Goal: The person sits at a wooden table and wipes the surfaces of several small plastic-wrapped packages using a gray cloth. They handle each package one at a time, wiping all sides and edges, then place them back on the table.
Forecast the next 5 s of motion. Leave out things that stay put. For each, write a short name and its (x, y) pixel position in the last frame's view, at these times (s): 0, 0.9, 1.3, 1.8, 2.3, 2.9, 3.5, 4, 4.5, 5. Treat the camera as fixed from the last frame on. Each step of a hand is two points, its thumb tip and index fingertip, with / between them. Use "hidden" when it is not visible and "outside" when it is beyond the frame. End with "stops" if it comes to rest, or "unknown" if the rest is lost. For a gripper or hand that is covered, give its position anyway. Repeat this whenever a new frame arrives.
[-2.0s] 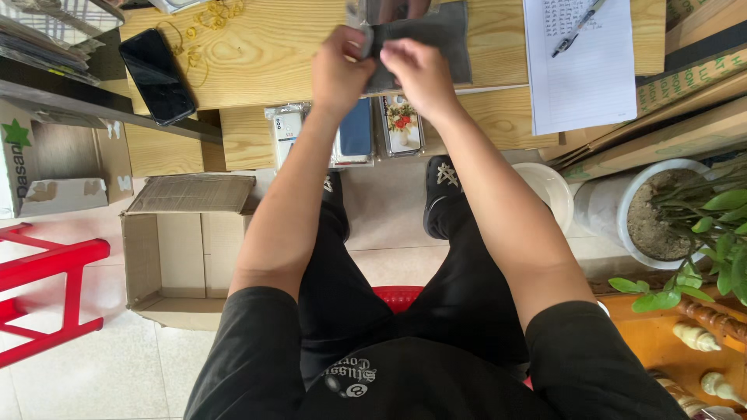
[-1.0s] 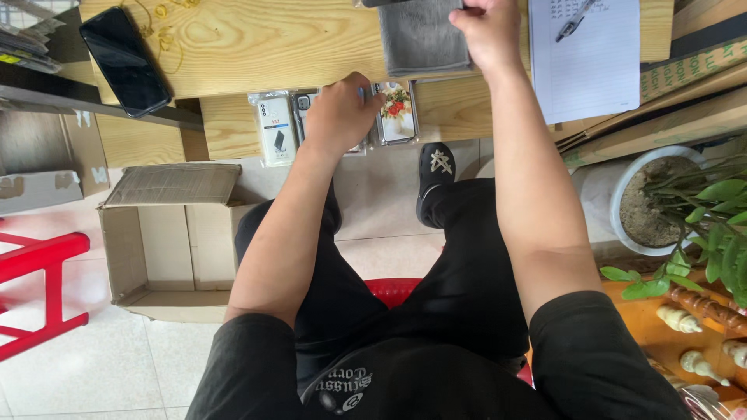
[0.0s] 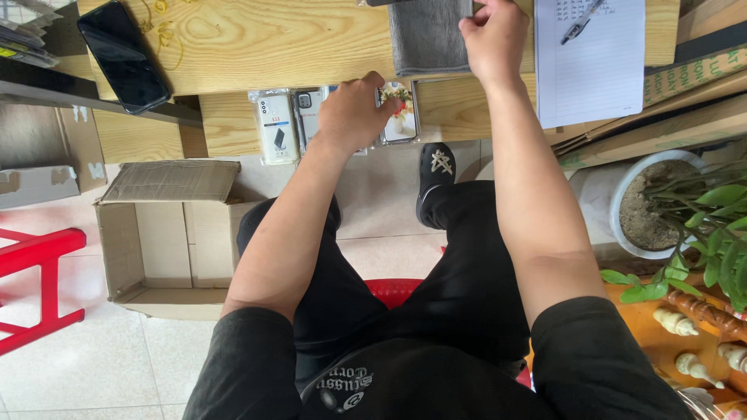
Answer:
gray cloth: (430, 36) (415, 39) (422, 24) (418, 37) (395, 80) (390, 89) (392, 63) (386, 37) (391, 46) (397, 39)
left hand: (397, 105)/(381, 91) (395, 83)/(392, 61) (429, 51)/(418, 2) (396, 37)/(395, 26) (364, 82)/(342, 33) (360, 69)/(350, 87) (364, 23)/(354, 50) (398, 58)/(395, 22) (397, 57)/(369, 4) (383, 72)/(378, 33)
right hand: (461, 20)/(463, 4) (424, 27)/outside (415, 29)/outside (393, 85)/(409, 27) (418, 70)/(405, 60) (435, 58)/(427, 64) (418, 25)/(432, 54) (389, 26)/(385, 18) (393, 41)/(406, 1) (451, 42)/(454, 47)

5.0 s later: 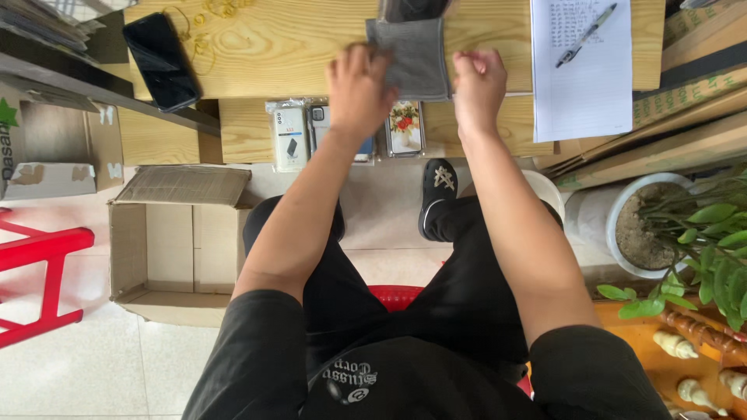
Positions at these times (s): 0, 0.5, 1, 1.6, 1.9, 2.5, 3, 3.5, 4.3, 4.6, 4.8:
gray cloth: (410, 58) (410, 59) (409, 76) (369, 87) (384, 98) (408, 108) (438, 100) (484, 76) (475, 72) stops
left hand: (395, 87)/(392, 52) (400, 103)/(410, 86) (374, 102)/(379, 112) (388, 90)/(366, 104) (401, 102)/(393, 120) (380, 94)/(346, 120) (362, 91)/(370, 95) (402, 145)/(408, 168) (392, 150)/(391, 160) (396, 142)/(398, 157) (397, 144)/(400, 160)
right hand: (458, 62)/(461, 66) (432, 93)/(411, 103) (420, 77)/(429, 89) (386, 136)/(400, 82) (384, 140)/(386, 77) (437, 109)/(410, 96) (467, 70)/(445, 72) (522, 44)/(503, 41) (509, 42)/(500, 52) (513, 40)/(502, 43) (513, 35)/(502, 37)

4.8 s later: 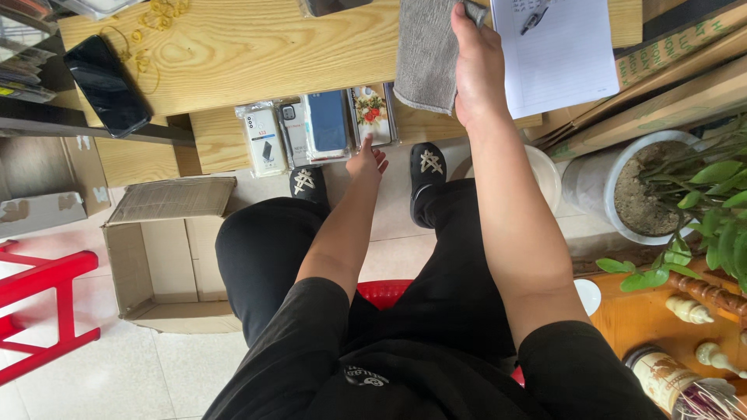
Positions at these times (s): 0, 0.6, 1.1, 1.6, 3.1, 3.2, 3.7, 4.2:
gray cloth: (428, 55) (431, 54) (385, 95) (371, 109) (331, 111) (335, 100) (418, 75) (333, 79)
floral phone case in plastic wrap: (372, 113) (383, 119) (345, 181) (265, 132) (84, 219) (121, 186) (96, 228) (178, 256)
left hand: (371, 138)/(376, 154) (383, 147)/(368, 158) (377, 200)/(362, 159) (340, 140)/(333, 122) (330, 153)/(309, 103) (329, 146)/(308, 94) (305, 140)/(320, 116) (330, 171)/(339, 102)
right hand: (456, 14)/(450, 15) (452, 16)/(442, 29) (426, 44)/(392, 54) (386, 78)/(380, 78) (388, 94)/(317, 105) (373, 96)/(339, 91) (414, 91)/(434, 81) (326, 166)/(310, 102)

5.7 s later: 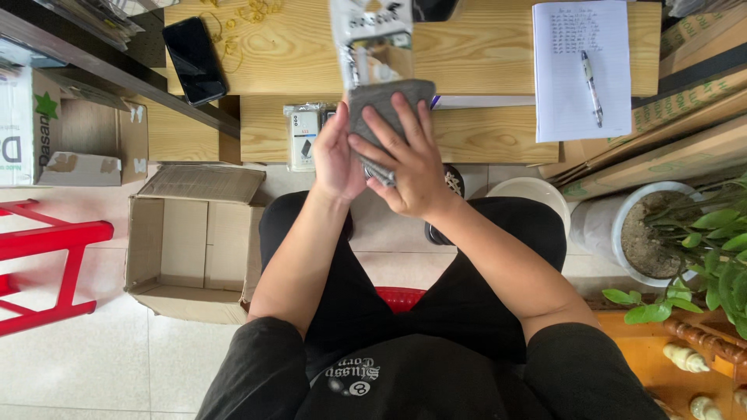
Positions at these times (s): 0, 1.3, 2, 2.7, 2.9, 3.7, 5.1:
gray cloth: (388, 117) (454, 118) (397, 117) (420, 127) (368, 164) (424, 106) (433, 115)
floral phone case in plastic wrap: (379, 68) (408, 110) (400, 80) (380, 97) (357, 87) (414, 154) (396, 156)
left hand: (343, 108)/(373, 91) (384, 124)/(386, 88) (351, 108)/(404, 97) (365, 111)/(381, 91) (328, 104)/(355, 86) (410, 148)/(410, 123) (399, 160)/(398, 142)
right hand: (369, 186)/(350, 142) (465, 127)/(448, 71) (375, 177)/(360, 133) (420, 166)/(409, 119) (364, 208)/(354, 166) (440, 150)/(417, 102) (446, 134)/(429, 109)

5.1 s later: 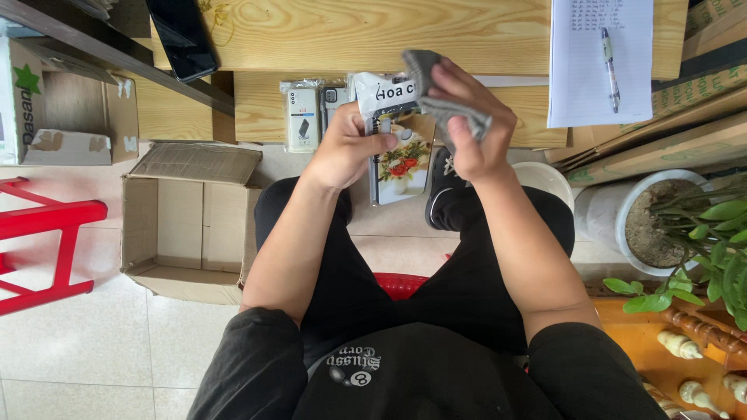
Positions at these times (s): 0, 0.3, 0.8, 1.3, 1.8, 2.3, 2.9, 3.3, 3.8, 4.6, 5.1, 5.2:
gray cloth: (441, 99) (475, 87) (408, 83) (412, 80) (452, 80) (406, 86) (448, 90) (400, 124) (465, 80) (454, 97) (396, 136) (402, 124)
floral phone case in plastic wrap: (399, 142) (395, 131) (400, 158) (403, 154) (396, 124) (403, 157) (394, 132) (347, 88) (409, 130) (398, 133) (332, 79) (351, 91)
left hand: (402, 146)/(402, 127) (397, 140)/(404, 89) (403, 149)/(404, 129) (406, 146)/(405, 109) (392, 133)/(405, 68) (403, 148)/(407, 118) (391, 128)/(395, 85) (324, 64)/(328, 54) (407, 111)/(413, 101) (388, 125)/(392, 92) (299, 49)/(313, 43) (331, 60)/(341, 60)
right hand: (454, 120)/(437, 91) (502, 83)/(499, 114) (412, 139)/(395, 97) (421, 130)/(401, 93) (462, 109)/(442, 78) (413, 136)/(392, 99) (472, 92)/(467, 102) (401, 160)/(393, 117) (487, 87)/(476, 82) (473, 90)/(453, 113) (406, 165)/(394, 122) (407, 152)/(394, 112)

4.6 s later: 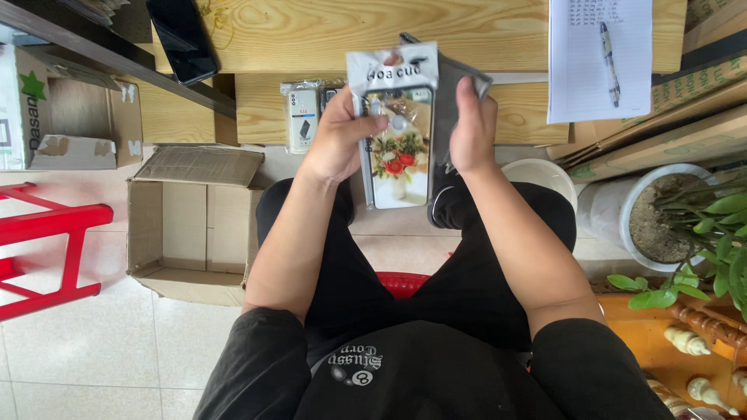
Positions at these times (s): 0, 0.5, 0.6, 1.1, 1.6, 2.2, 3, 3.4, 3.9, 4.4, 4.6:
gray cloth: (453, 96) (395, 135) (400, 124) (449, 79) (368, 137) (430, 69) (470, 66) (425, 110) (464, 65) (438, 113) (461, 79)
floral phone case in plastic wrap: (397, 132) (331, 80) (350, 91) (405, 111) (361, 72) (407, 162) (377, 67) (338, 58) (366, 67) (351, 55) (379, 64)
left hand: (387, 124)/(390, 92) (298, 51)/(312, 45) (329, 61)/(339, 61) (389, 103)/(407, 88) (323, 62)/(379, 59) (417, 118)/(445, 100) (404, 100)/(406, 95) (373, 83)/(384, 80) (398, 101)/(398, 88) (380, 88)/(377, 72) (403, 98)/(394, 86)
right hand: (471, 88)/(452, 111) (405, 164)/(393, 121) (406, 151)/(392, 111) (458, 101)/(455, 96) (351, 199)/(338, 154) (423, 108)/(423, 57) (483, 85)/(459, 62) (436, 115)/(427, 77) (476, 89)/(457, 65) (464, 93)/(442, 80) (458, 92)/(458, 73)

